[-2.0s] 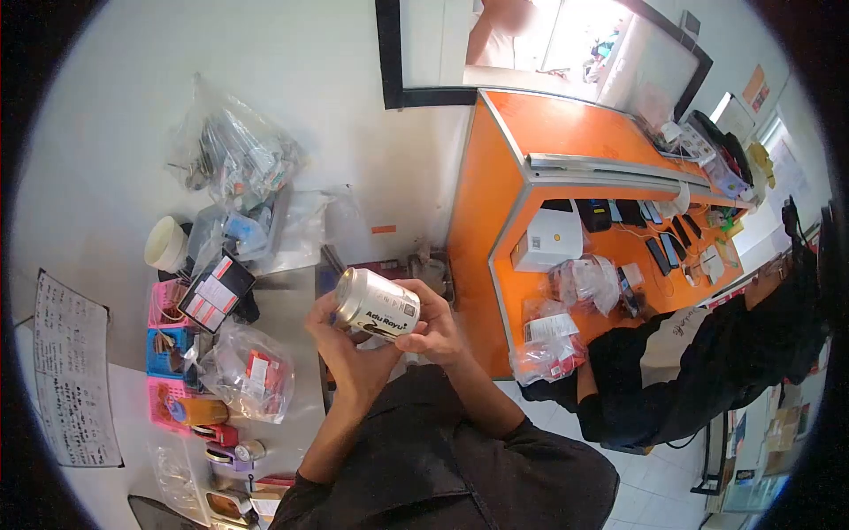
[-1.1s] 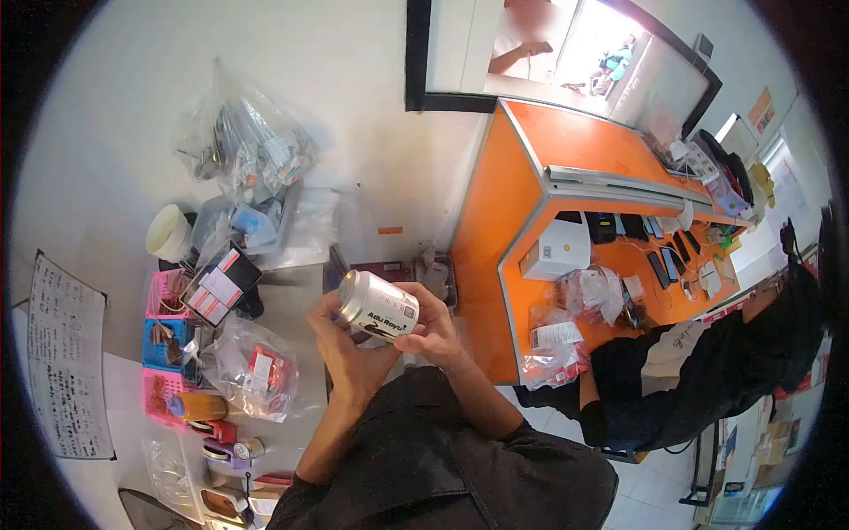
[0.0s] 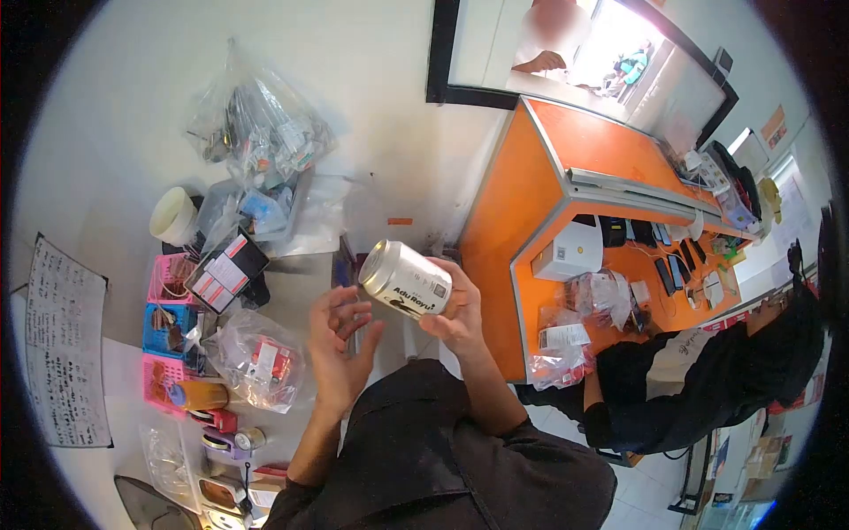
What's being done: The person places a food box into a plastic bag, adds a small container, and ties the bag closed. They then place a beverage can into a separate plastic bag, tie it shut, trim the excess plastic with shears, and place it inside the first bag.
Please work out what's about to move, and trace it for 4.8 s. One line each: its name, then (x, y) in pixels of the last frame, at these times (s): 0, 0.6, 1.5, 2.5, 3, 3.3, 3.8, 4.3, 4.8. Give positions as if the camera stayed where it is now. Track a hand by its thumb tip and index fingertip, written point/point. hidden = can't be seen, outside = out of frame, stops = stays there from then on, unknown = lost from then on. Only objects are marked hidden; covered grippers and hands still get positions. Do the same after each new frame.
silver beverage can: (405, 280) (378, 306) (300, 301) (281, 297) stops
small clear plastic bag: hidden hidden hidden hidden hidden (288, 189) (310, 215) (336, 331) (345, 374)
left hand: (385, 327)/(342, 288) (362, 333)/(332, 278) (280, 404)/(269, 403) (268, 432)/(270, 441) (334, 355)/(335, 363) (259, 190)/(241, 193) (306, 228)/(314, 228) (337, 341)/(341, 341) (350, 364)/(356, 369)
right hand: (419, 320)/(423, 258) (396, 346)/(387, 283) (294, 320)/(293, 293) (318, 259)/(335, 275) (273, 197)/(279, 194) (290, 166)/(287, 171) (314, 208)/(314, 207) (342, 318)/(336, 306) (340, 373)/(345, 366)

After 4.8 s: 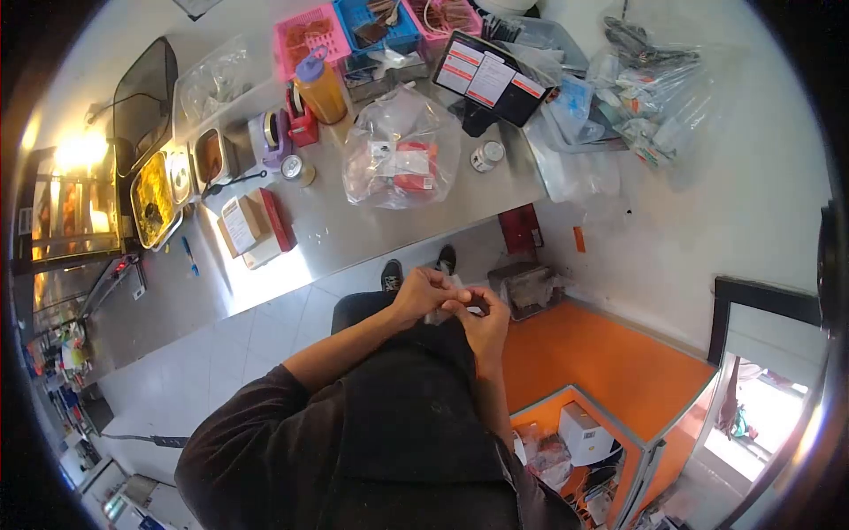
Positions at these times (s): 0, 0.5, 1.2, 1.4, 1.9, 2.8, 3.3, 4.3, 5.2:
silver beverage can: (487, 156) (487, 156) (487, 156) (487, 156) (487, 156) (487, 156) (487, 156) (487, 156) (534, 175)
small clear plastic bag: (448, 294) (444, 270) (465, 288) (467, 288) (448, 245) (466, 244) (468, 237) (472, 246) (539, 270)
left hand: (460, 294)/(454, 299) (440, 287)/(435, 287) (443, 293)/(439, 293) (444, 289)/(434, 290) (432, 257)/(417, 268) (458, 244)/(454, 250) (458, 243)/(441, 247) (474, 256)/(462, 243) (576, 242)/(544, 197)
right hand: (452, 297)/(460, 295) (452, 287)/(451, 285) (485, 289)/(488, 279) (504, 287)/(505, 279) (458, 259)/(462, 251) (504, 242)/(500, 239) (486, 217)/(494, 218) (489, 172)/(504, 143) (574, 233)/(528, 125)

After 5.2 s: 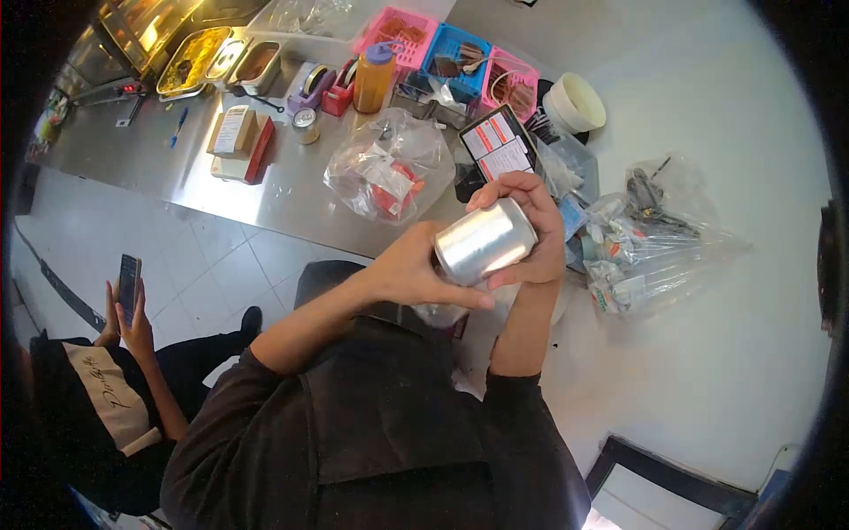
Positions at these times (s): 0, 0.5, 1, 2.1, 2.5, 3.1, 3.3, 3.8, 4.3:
silver beverage can: (486, 241) (492, 201) (523, 213) (555, 227) (559, 211) (544, 251) (516, 253) (446, 241) (457, 235)
small clear plastic bag: (438, 311) hidden hidden (499, 338) (461, 295) (420, 250) (436, 259) (453, 237) (467, 238)
left hand: (487, 303)/(481, 252) (504, 253)/(463, 206) (517, 267)/(495, 203) (548, 295)/(517, 211) (538, 281)/(519, 189) (404, 257)/(406, 237) (425, 236)/(425, 224) (463, 269)/(460, 265) (465, 217)/(461, 212)
right hand: (490, 293)/(502, 174) (520, 244)/(523, 162) (565, 253)/(550, 163) (622, 278)/(593, 172) (577, 245)/(571, 177) (551, 252)/(563, 244) (547, 259)/(528, 233) (439, 247)/(464, 236) (488, 248)/(496, 243)

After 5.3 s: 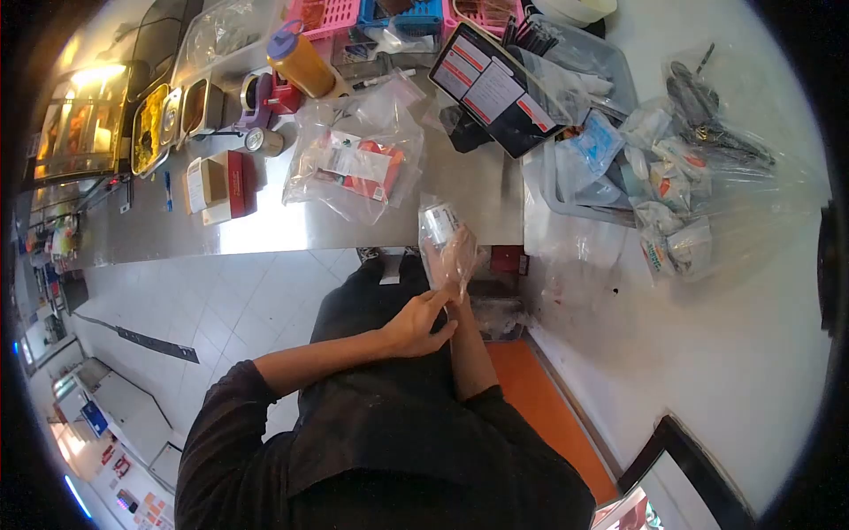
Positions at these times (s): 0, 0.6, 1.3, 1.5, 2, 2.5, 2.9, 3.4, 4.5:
small clear plastic bag: (444, 248) (445, 220) (442, 221) (445, 220) (433, 229) (421, 223) (424, 223) (447, 210) (445, 212)
left hand: (455, 326)/(456, 302) (428, 198)/(430, 200) (410, 203)/(408, 209) (407, 212)/(407, 208) (408, 237)/(408, 213) (390, 213)/(393, 190) (420, 207)/(423, 180) (446, 212)/(436, 178) (427, 210)/(421, 204)
right hand: (425, 242)/(460, 227) (437, 217)/(443, 213) (485, 222)/(499, 218) (468, 225)/(478, 214) (440, 246)/(441, 232) (437, 214)/(436, 214) (426, 215)/(421, 215) (457, 193)/(454, 191) (478, 202)/(480, 193)

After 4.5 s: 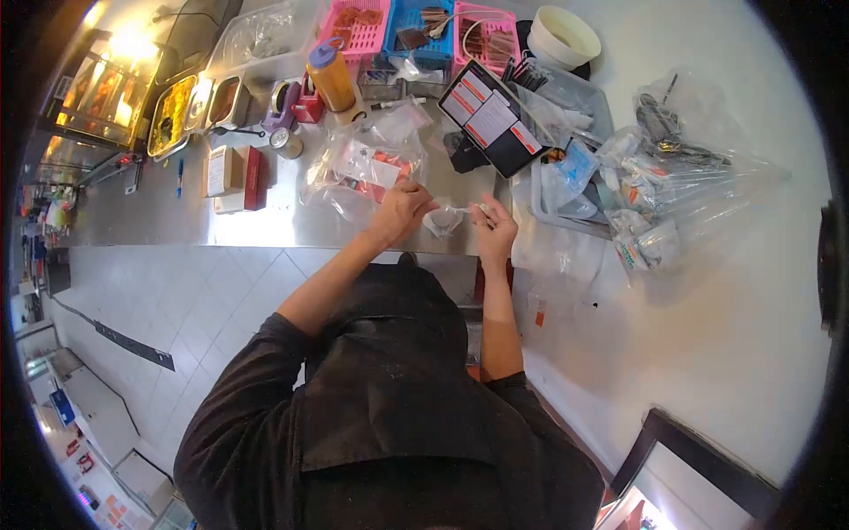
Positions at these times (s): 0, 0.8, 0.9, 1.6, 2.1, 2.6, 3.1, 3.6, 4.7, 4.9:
silver beverage can: (442, 221) (442, 221) (442, 221) (417, 227) (280, 256) (276, 184) stops
small clear plastic bag: (444, 219) (446, 219) (443, 217) (422, 225) (286, 258) (276, 189) stops
clear plastic bag with red food box: (370, 167) (370, 167) (370, 167) (370, 167) (370, 167) (370, 167) (369, 170) (379, 151) (367, 161) (376, 164)
left hand: (433, 209)/(427, 204) (440, 201)/(439, 199) (438, 196)/(436, 202) (396, 258)/(409, 225) (269, 253)/(263, 233) (258, 192)/(254, 185) (348, 169)/(334, 145) (340, 162)/(331, 161) (393, 162)/(372, 138) (397, 164)/(385, 146)
right hand: (476, 207)/(477, 201) (472, 196)/(469, 209) (476, 198)/(469, 208) (400, 245)/(408, 225) (260, 246)/(255, 235) (242, 176)/(243, 170) (379, 175)/(390, 167) (410, 139)/(406, 136) (322, 162)/(330, 137) (319, 198)/(320, 180)

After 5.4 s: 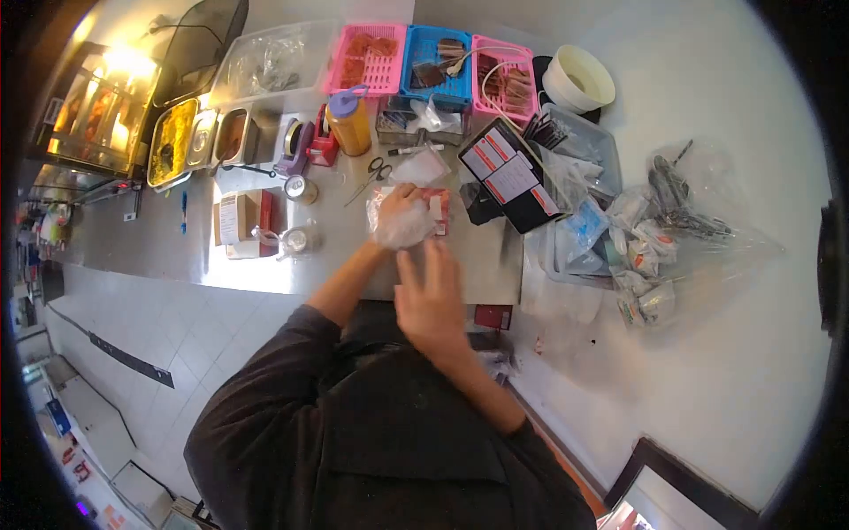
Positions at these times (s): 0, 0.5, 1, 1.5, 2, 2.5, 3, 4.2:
clear plastic bag with red food box: (409, 215) (454, 270) (428, 290) (401, 247) (401, 250) (403, 245) (400, 243) (396, 253)
thin white zip tie: hidden hidden hidden hidden (384, 109) (393, 102) (409, 284) (389, 252)
left hand: (431, 209)/(424, 197) (458, 201)/(454, 222) (425, 267)/(414, 254) (402, 251)/(398, 243) (398, 265)/(396, 254) (399, 251)/(398, 244) (400, 250)/(395, 241) (385, 266)/(380, 261)
right hand: (410, 280)/(413, 254) (447, 264)/(520, 285) (420, 262)/(407, 260) (375, 121)/(383, 117) (386, 98)/(386, 100) (390, 90)/(392, 88) (415, 284)/(412, 288) (398, 259)/(395, 246)

